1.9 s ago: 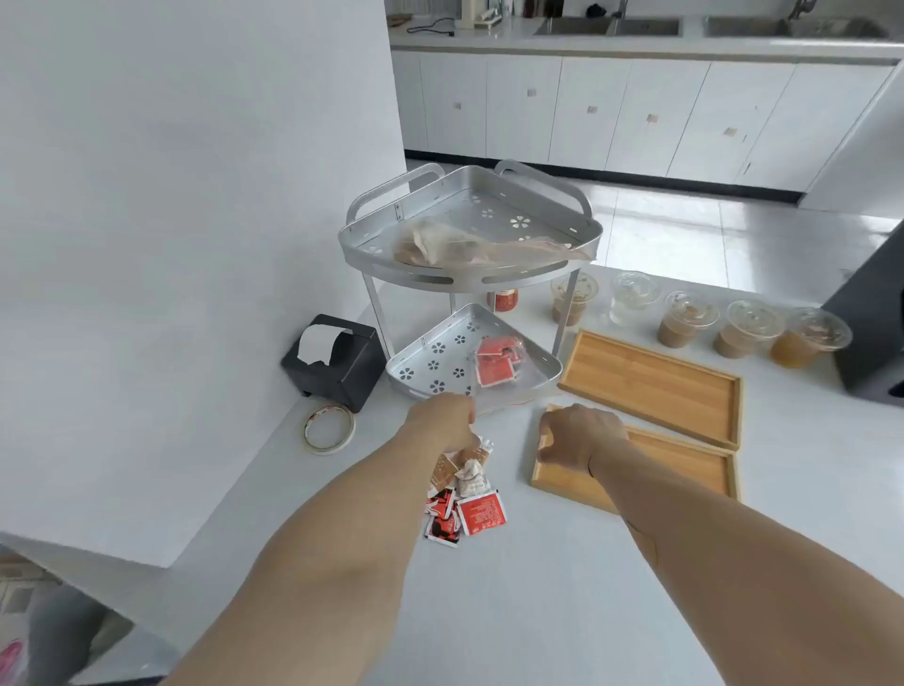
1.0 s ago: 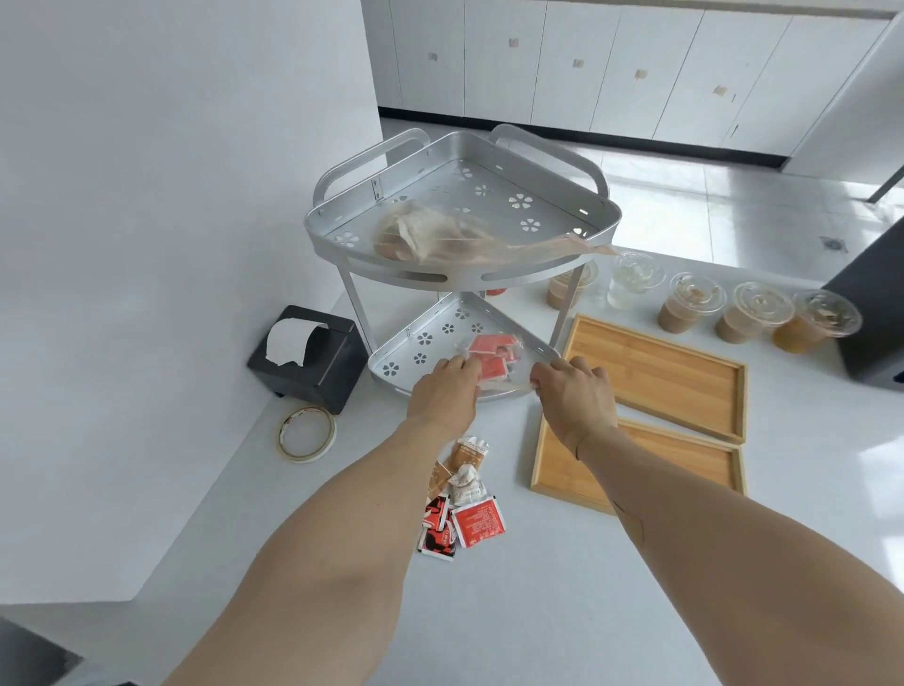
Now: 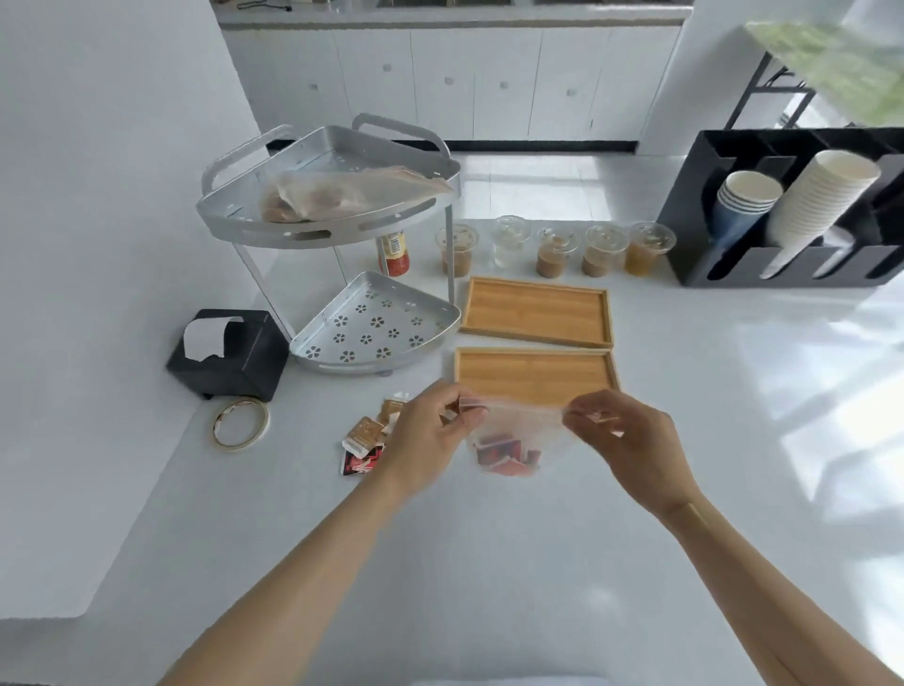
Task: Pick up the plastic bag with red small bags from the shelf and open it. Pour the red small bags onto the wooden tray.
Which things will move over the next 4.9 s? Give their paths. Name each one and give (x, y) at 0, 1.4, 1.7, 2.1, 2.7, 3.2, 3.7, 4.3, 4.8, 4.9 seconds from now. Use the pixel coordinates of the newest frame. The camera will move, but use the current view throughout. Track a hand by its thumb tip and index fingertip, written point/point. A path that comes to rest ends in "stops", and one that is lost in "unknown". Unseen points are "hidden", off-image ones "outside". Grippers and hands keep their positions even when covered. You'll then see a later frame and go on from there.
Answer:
clear zip bag for red packets: (514, 436) (519, 503) (519, 519) (527, 517) (532, 497) (536, 481) (560, 500) (545, 438) (525, 431) (523, 414)
large bunch of red packets: (506, 455) (520, 527) (522, 519) (525, 509) (528, 495) (517, 473) (525, 458) (535, 442) (507, 438) (495, 421)
left hand: (484, 416)/(489, 412) (522, 486)/(523, 496) (523, 502)/(524, 514) (525, 500)/(519, 513) (505, 487)/(491, 501) (492, 467)/(478, 485) (539, 486)/(525, 499) (486, 485)/(479, 441) (469, 433)/(473, 433) (456, 416)/(463, 417)
right hand: (572, 425)/(570, 424) (531, 501)/(527, 507) (523, 491)/(526, 513) (535, 503)/(538, 521) (573, 489)/(589, 495) (606, 452)/(628, 470) (549, 423)/(576, 446) (554, 404)/(570, 432) (571, 384)/(575, 407) (577, 375)/(582, 397)

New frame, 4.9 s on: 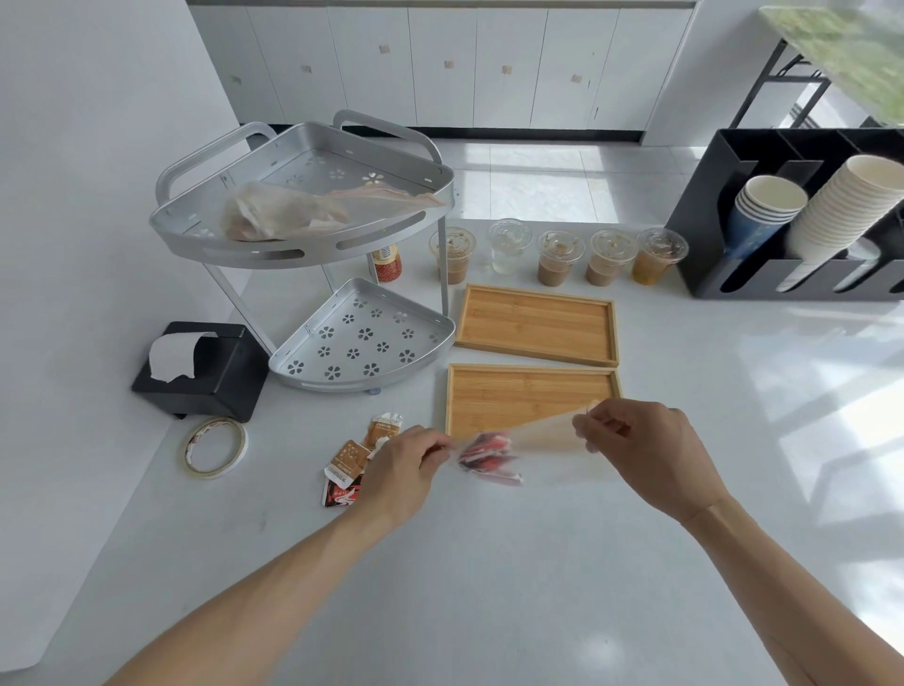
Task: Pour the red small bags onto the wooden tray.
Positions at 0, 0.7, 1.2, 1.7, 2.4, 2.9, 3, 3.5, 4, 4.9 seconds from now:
clear zip bag for red packets: (520, 450) (514, 377) (524, 363) (518, 344) (538, 332) (530, 338) (520, 360) (391, 495) (280, 661) (269, 653)
large bunch of red packets: (489, 458) (457, 376) (476, 366) (513, 378) (515, 392) stops
left hand: (447, 449)/(454, 449) (450, 336)/(454, 336) (491, 309)/(494, 313) (497, 288)/(500, 293) (532, 271)/(537, 277) (479, 281)/(488, 286) (448, 298)/(458, 302) (318, 444)/(319, 429) (231, 591)/(224, 572) (230, 558)/(219, 546)
right hand: (582, 417)/(586, 442) (573, 376)/(566, 384) (561, 383)/(558, 389) (546, 375)/(544, 380) (566, 373)/(563, 376) (571, 350)/(566, 361) (561, 358)/(571, 366) (459, 439)/(461, 437) (383, 571)/(383, 570) (397, 516)/(412, 508)

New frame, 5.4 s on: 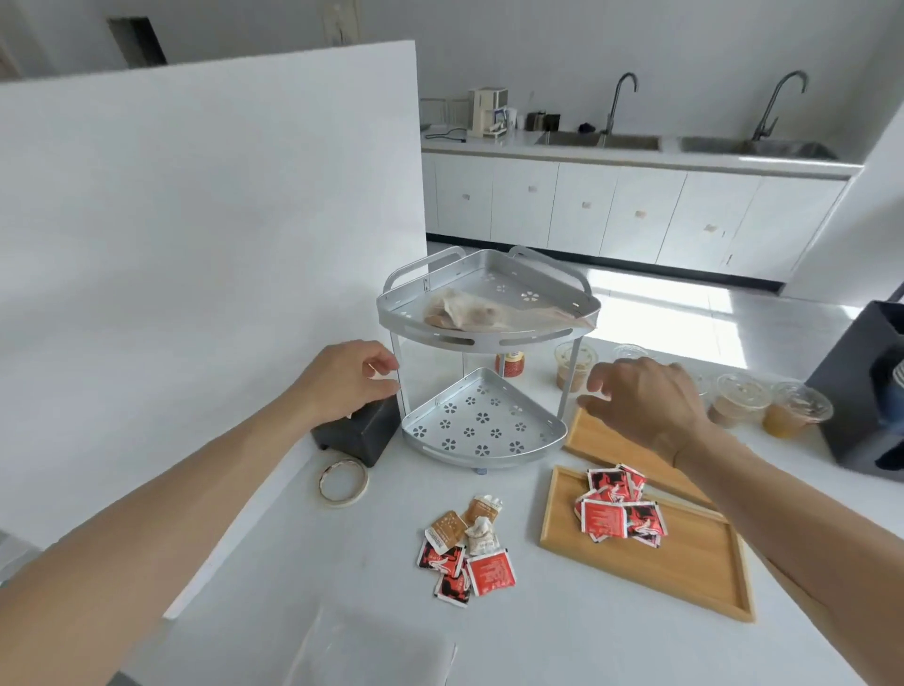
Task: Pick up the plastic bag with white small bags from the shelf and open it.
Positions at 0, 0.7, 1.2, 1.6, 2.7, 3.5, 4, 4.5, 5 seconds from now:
clear zip bag for white packets: (501, 314) (539, 308) (549, 261) (641, 322) (639, 641) (616, 635) (624, 658) (636, 669) (627, 649)
large bunch of white and brown packets: (463, 313) (500, 302) (532, 293) (624, 367) (639, 662) hidden hidden hidden (621, 657)
left hand: (395, 386)/(394, 372) (520, 298)/(520, 296) (519, 209)/(518, 210) (603, 262)/(607, 247) (610, 584)/(612, 568) (622, 636)/(629, 654) (614, 640)/(622, 662) (630, 641)/(626, 659) (587, 597)/(568, 605)
right hand: (577, 388)/(589, 383) (585, 304)/(577, 307) (635, 206)/(631, 209) (748, 250)/(750, 248) (681, 653)/(684, 660) (628, 668)/(631, 656) (630, 661)/(633, 665) (649, 661)/outside (728, 646)/(768, 677)

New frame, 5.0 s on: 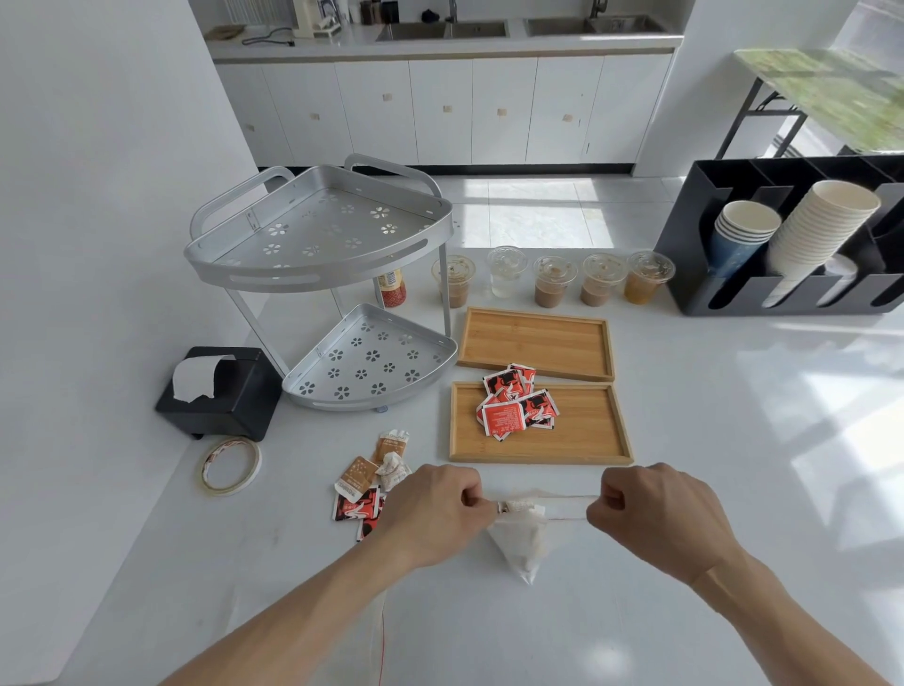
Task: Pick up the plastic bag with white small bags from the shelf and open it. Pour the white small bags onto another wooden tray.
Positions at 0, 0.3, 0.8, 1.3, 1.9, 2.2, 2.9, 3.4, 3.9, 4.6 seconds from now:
clear zip bag for white packets: (528, 533) (538, 521) (549, 533) (535, 458) (547, 380) (554, 315) (547, 294) (538, 281) (534, 256) (544, 258)
large bunch of white and brown packets: (524, 542) (523, 528) (537, 565) (533, 467) (516, 407) (508, 326) (505, 308) (521, 325) (520, 332) (513, 332)
left hand: (487, 501)/(473, 514) (508, 503)/(501, 521) (541, 529)/(535, 547) (498, 514)/(483, 467) (473, 381)/(476, 385) (481, 296)/(486, 298) (489, 249)/(502, 257) (502, 227)/(510, 236) (508, 196)/(516, 207) (502, 206)/(509, 213)
right hand: (609, 499)/(640, 513) (573, 470)/(604, 495) (555, 451)/(577, 478) (556, 410)/(568, 436) (614, 345)/(601, 360) (609, 316)/(606, 328) (568, 332)/(564, 337) (553, 321)/(551, 325) (544, 307)/(542, 311) (577, 290)/(572, 299)

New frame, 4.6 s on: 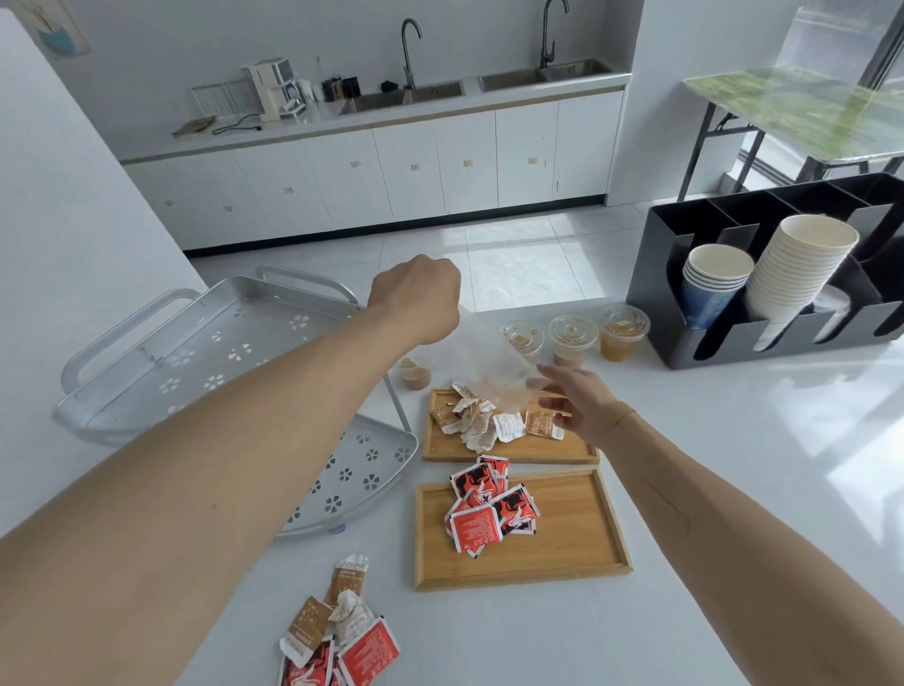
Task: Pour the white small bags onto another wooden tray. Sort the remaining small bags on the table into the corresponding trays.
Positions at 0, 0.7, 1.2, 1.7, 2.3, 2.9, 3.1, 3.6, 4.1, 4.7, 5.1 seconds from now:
clear zip bag for white packets: (477, 362) (338, 555) outside outside outside stops
pair of brown packets: (325, 608) (325, 608) (325, 608) (325, 608) (325, 608) (325, 608) (325, 608) (326, 600) (326, 593) (352, 583) (360, 594)
crumpled white packet: (350, 615) (350, 615) (350, 615) (350, 615) (350, 615) (350, 615) (350, 615) (349, 607) (366, 586) (477, 645) (509, 657)
left hand: (429, 301)/(441, 305) (257, 508)/(256, 513) outside outside outside (281, 631)/(274, 604) (302, 620)/(282, 597) (314, 618)/(300, 603) (323, 605)/(309, 601) (348, 595)/(341, 574) (360, 594)/(350, 585)
right hand: (537, 372)/(534, 380) (419, 478)/(424, 480) (227, 662)/(221, 639) (221, 660)/(218, 639) (246, 626)/(242, 607) (384, 607)/(390, 581) (371, 610)/(386, 576) (345, 610)/(366, 587) (374, 591)/(375, 578) (475, 649)/(491, 643) (513, 657)/(512, 641)

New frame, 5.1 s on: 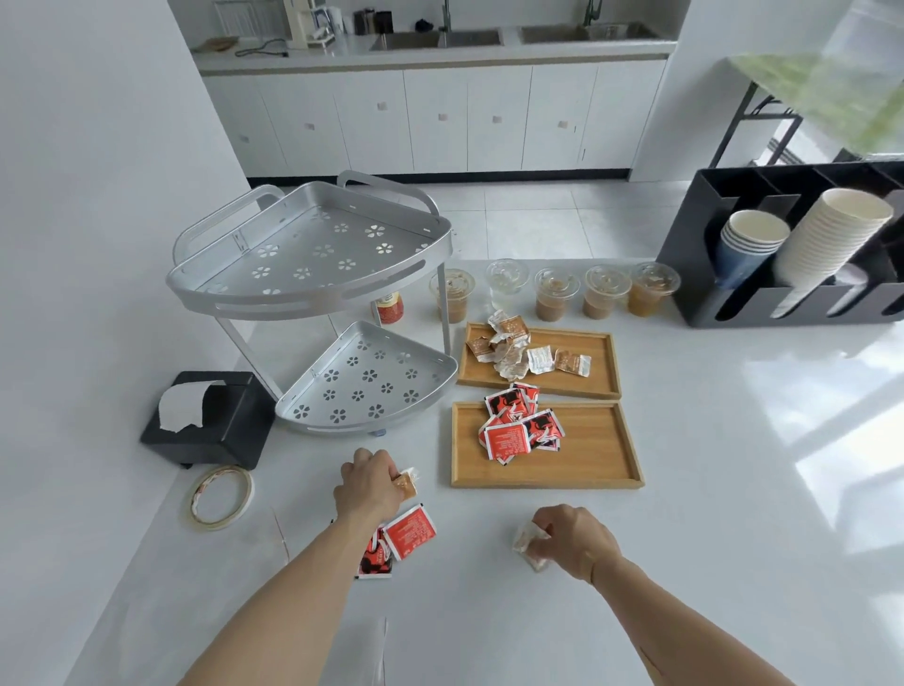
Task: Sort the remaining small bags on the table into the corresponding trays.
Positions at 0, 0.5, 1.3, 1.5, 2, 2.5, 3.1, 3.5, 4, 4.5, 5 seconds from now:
pair of brown packets: (404, 484) (460, 456) (528, 351) (536, 325) (539, 341) (539, 341) (532, 344) stops
crumpled white packet: (531, 545) (597, 511) (617, 381) (605, 364) (574, 364) stops
single red packet: (410, 532) (410, 532) (410, 532) (410, 532) (410, 532) (410, 532) (410, 532) (410, 532) (410, 532) (405, 535) (436, 527)
left hand: (403, 484)/(395, 476) (456, 469)/(456, 455) (526, 360)/(521, 358) (527, 333)/(530, 331) (536, 339)/(533, 327) (538, 340)/(529, 326) (510, 398)/(499, 386) (421, 486)/(409, 468) (328, 546)/(334, 520) (349, 536)/(348, 509) (353, 551)/(365, 522)
right hand: (537, 543)/(534, 533) (602, 508)/(600, 496) (620, 372)/(621, 372) (619, 350)/(608, 350) (593, 350)/(578, 344) (590, 351)/(593, 349) (580, 393)/(583, 389) (509, 455)/(511, 449) (436, 517)/(423, 502) (420, 535)/(397, 508) (458, 520)/(448, 520)

